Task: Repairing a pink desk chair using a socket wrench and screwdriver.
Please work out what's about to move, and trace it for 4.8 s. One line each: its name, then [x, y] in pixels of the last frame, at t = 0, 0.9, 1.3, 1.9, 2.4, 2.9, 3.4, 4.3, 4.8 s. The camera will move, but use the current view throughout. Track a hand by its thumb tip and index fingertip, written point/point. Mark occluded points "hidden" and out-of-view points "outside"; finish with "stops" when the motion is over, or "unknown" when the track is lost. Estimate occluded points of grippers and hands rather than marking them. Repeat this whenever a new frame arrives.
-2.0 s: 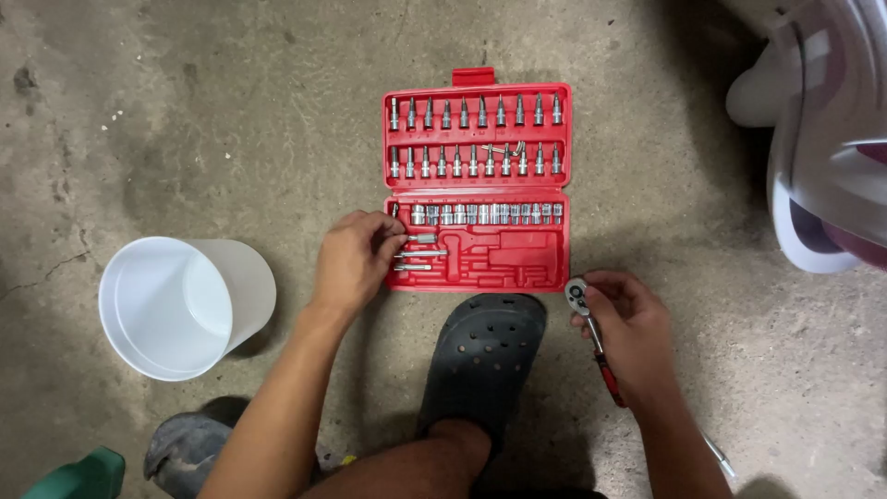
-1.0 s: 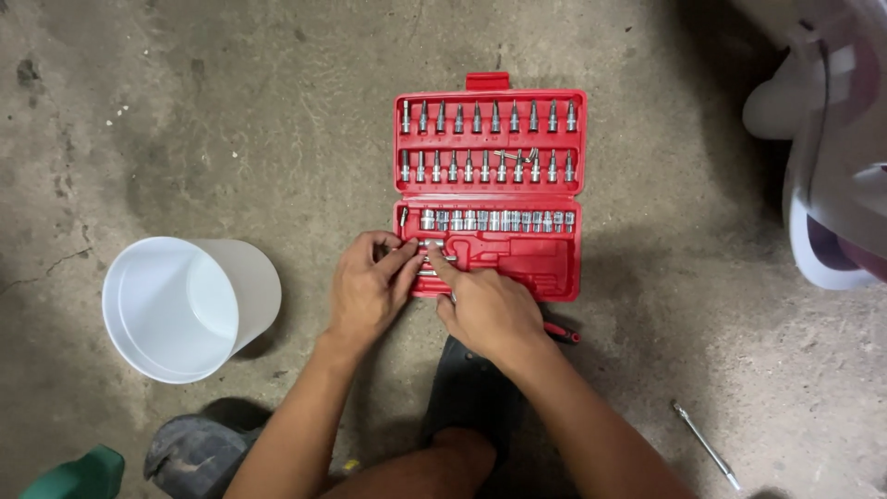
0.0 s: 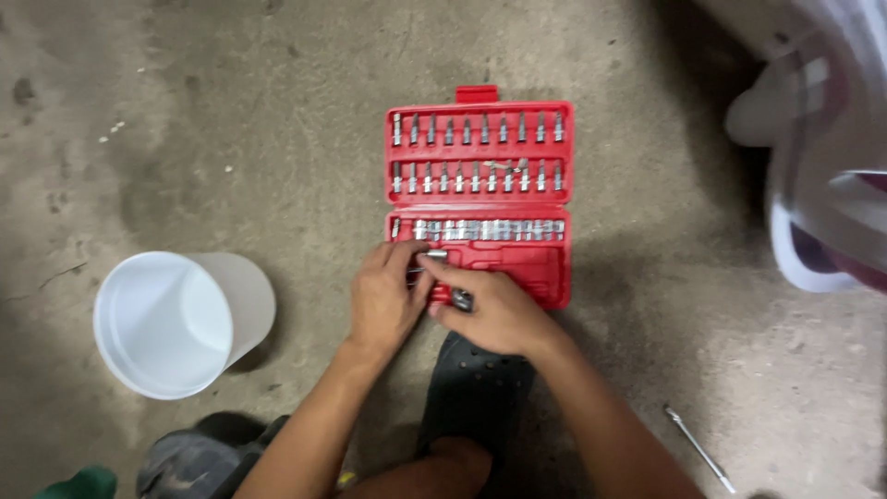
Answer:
ratchet wrench with red and black handle: [467, 301] [507, 287] [504, 294] [514, 283] [522, 273] [518, 285] [461, 262] [494, 256] [498, 256]
short chrome socket extension: [434, 255] [425, 237] [459, 265] [425, 255] stops
left hand: [430, 268]/[422, 246] [413, 233]/[420, 232] [456, 270]/[464, 272] [409, 260]/[404, 246] [424, 255]/[408, 248] [413, 273]/[406, 260] [434, 264]/[427, 252] [443, 264]/[423, 248] [451, 261]/[445, 243]
right hand: [435, 311]/[423, 253] [480, 284]/[481, 260] [476, 287]/[479, 269] [442, 257]/[443, 250] [501, 274]/[507, 245] [520, 297]/[511, 271] [467, 257]/[465, 251] [486, 268]/[487, 251] [511, 270]/[511, 251]

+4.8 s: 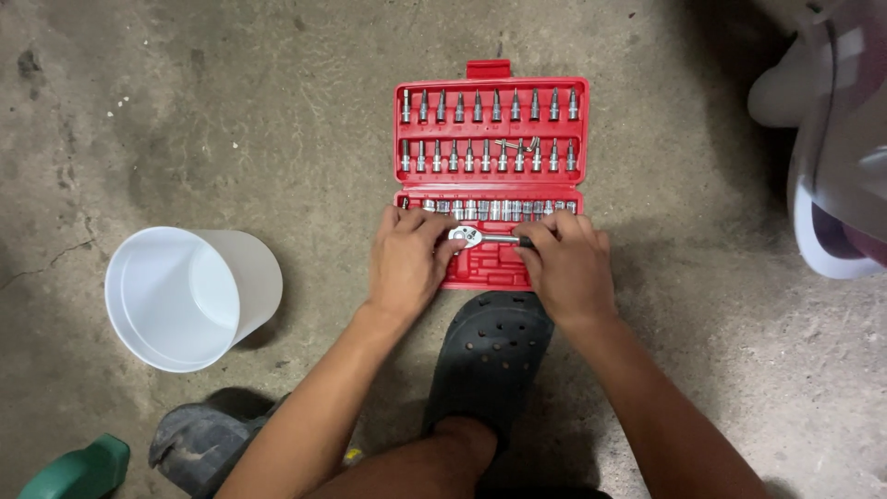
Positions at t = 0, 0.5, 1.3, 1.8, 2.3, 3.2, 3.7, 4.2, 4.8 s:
left hand: [459, 242]/[453, 224] [464, 251]/[455, 225] [465, 247]/[454, 224] [423, 259]/[392, 247] [636, 399]/[644, 292] outside outside unknown
right hand: [519, 253]/[520, 234] [517, 252]/[521, 233] [518, 253]/[524, 229] [628, 322]/[635, 304] outside [767, 497]/[779, 496] outside unknown

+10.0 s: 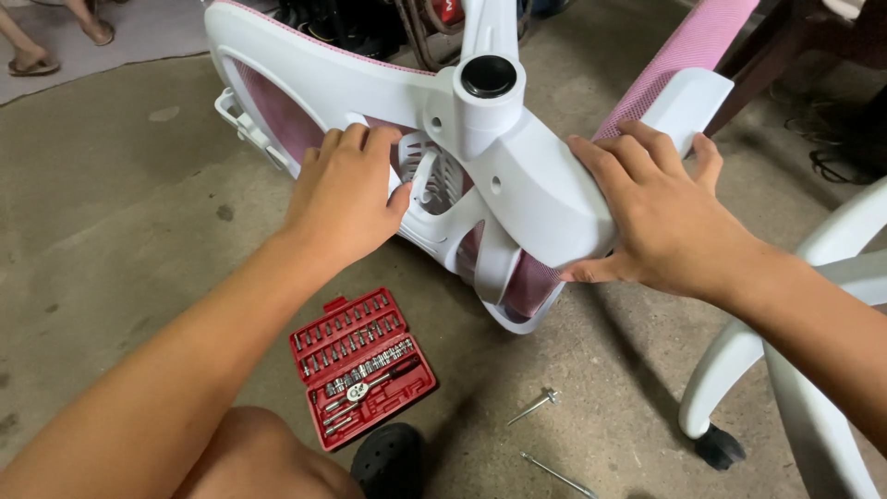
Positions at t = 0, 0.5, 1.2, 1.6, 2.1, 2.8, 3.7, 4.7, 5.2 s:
pink and white desk chair: [520, 208] [520, 208] [520, 208] [520, 208] [524, 218] [607, 206] outside outside outside
left hand: [406, 188]/[392, 139] [469, 213]/[448, 168] [462, 149]/[458, 166] [412, 115]/[421, 143] [368, 88]/[395, 109] [469, 53]/[453, 35] unknown
right hand: [576, 282]/[579, 145] [549, 254]/[580, 146] [544, 247]/[580, 148] [536, 240]/[584, 151] [522, 206]/[563, 175] [676, 240]/[727, 187] outside outside outside

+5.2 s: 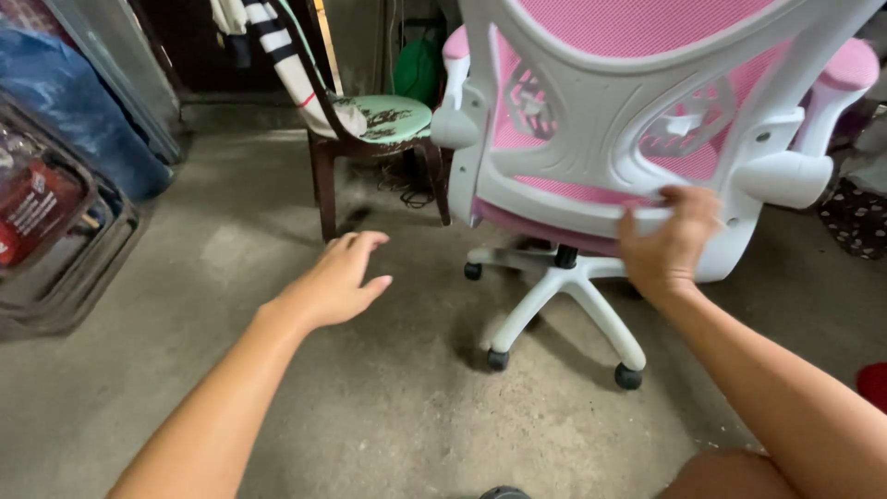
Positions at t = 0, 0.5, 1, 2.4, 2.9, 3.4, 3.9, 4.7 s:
pink and white desk chair: [617, 173] [522, 199] stops
left hand: [389, 277]/[381, 236] [164, 410]/[130, 414] outside outside/[139, 481] [168, 463]/[138, 467] [133, 427]/[153, 462] [156, 438]/[156, 464] [359, 181]/[337, 112]
right hand: [635, 209]/[662, 191] [418, 316]/[426, 310] [376, 385]/[357, 348] [413, 380]/[407, 343] [382, 347]/[386, 290] [391, 342]/[394, 294] [417, 372]/[417, 338] [448, 210]/[464, 151]

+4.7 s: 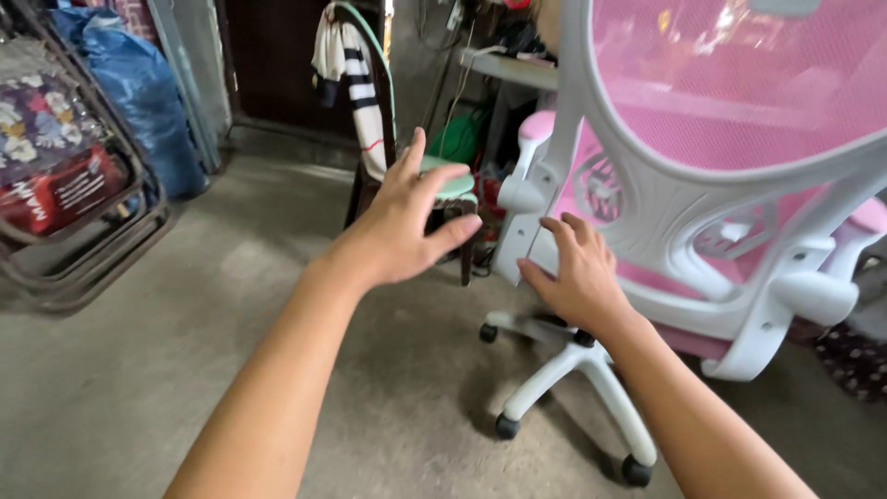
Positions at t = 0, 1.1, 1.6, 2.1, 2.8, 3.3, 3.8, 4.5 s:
left hand: [477, 225]/[463, 166] [357, 364]/[340, 322] [273, 469]/[271, 469] outside outside outside outside outside
right hand: [522, 267]/[545, 219] [396, 399]/[346, 319] [353, 470]/[292, 447] outside outside outside outside outside

